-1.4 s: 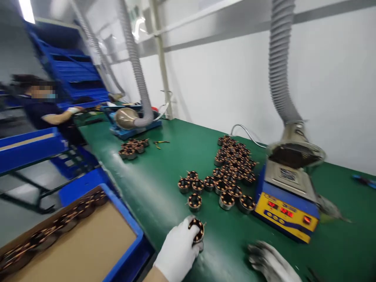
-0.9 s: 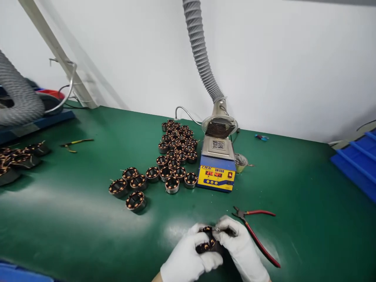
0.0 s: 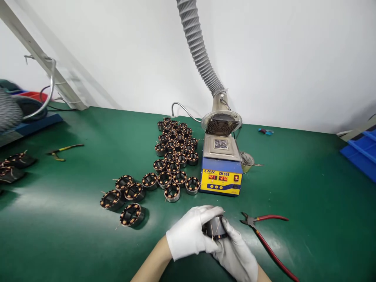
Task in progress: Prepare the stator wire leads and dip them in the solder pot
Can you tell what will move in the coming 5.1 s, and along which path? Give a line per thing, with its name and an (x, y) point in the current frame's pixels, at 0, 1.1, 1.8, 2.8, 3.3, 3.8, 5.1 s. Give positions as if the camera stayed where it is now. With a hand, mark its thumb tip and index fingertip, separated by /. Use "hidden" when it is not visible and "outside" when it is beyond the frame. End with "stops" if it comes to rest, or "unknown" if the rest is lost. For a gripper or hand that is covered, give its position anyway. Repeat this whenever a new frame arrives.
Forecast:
copper-wound motor stator: (214, 227) (212, 227) (221, 222) (214, 229) stops
left hand: (216, 248)/(224, 210) (203, 196)/(203, 193) (220, 243)/(218, 204) (214, 205)/(214, 199) (208, 213)/(210, 213) (212, 213)/(209, 210) (212, 211)/(210, 203)
right hand: (222, 219)/(209, 216) (219, 223)/(208, 217) (229, 211)/(211, 212) (205, 231)/(213, 219) (203, 233)/(212, 219) stops

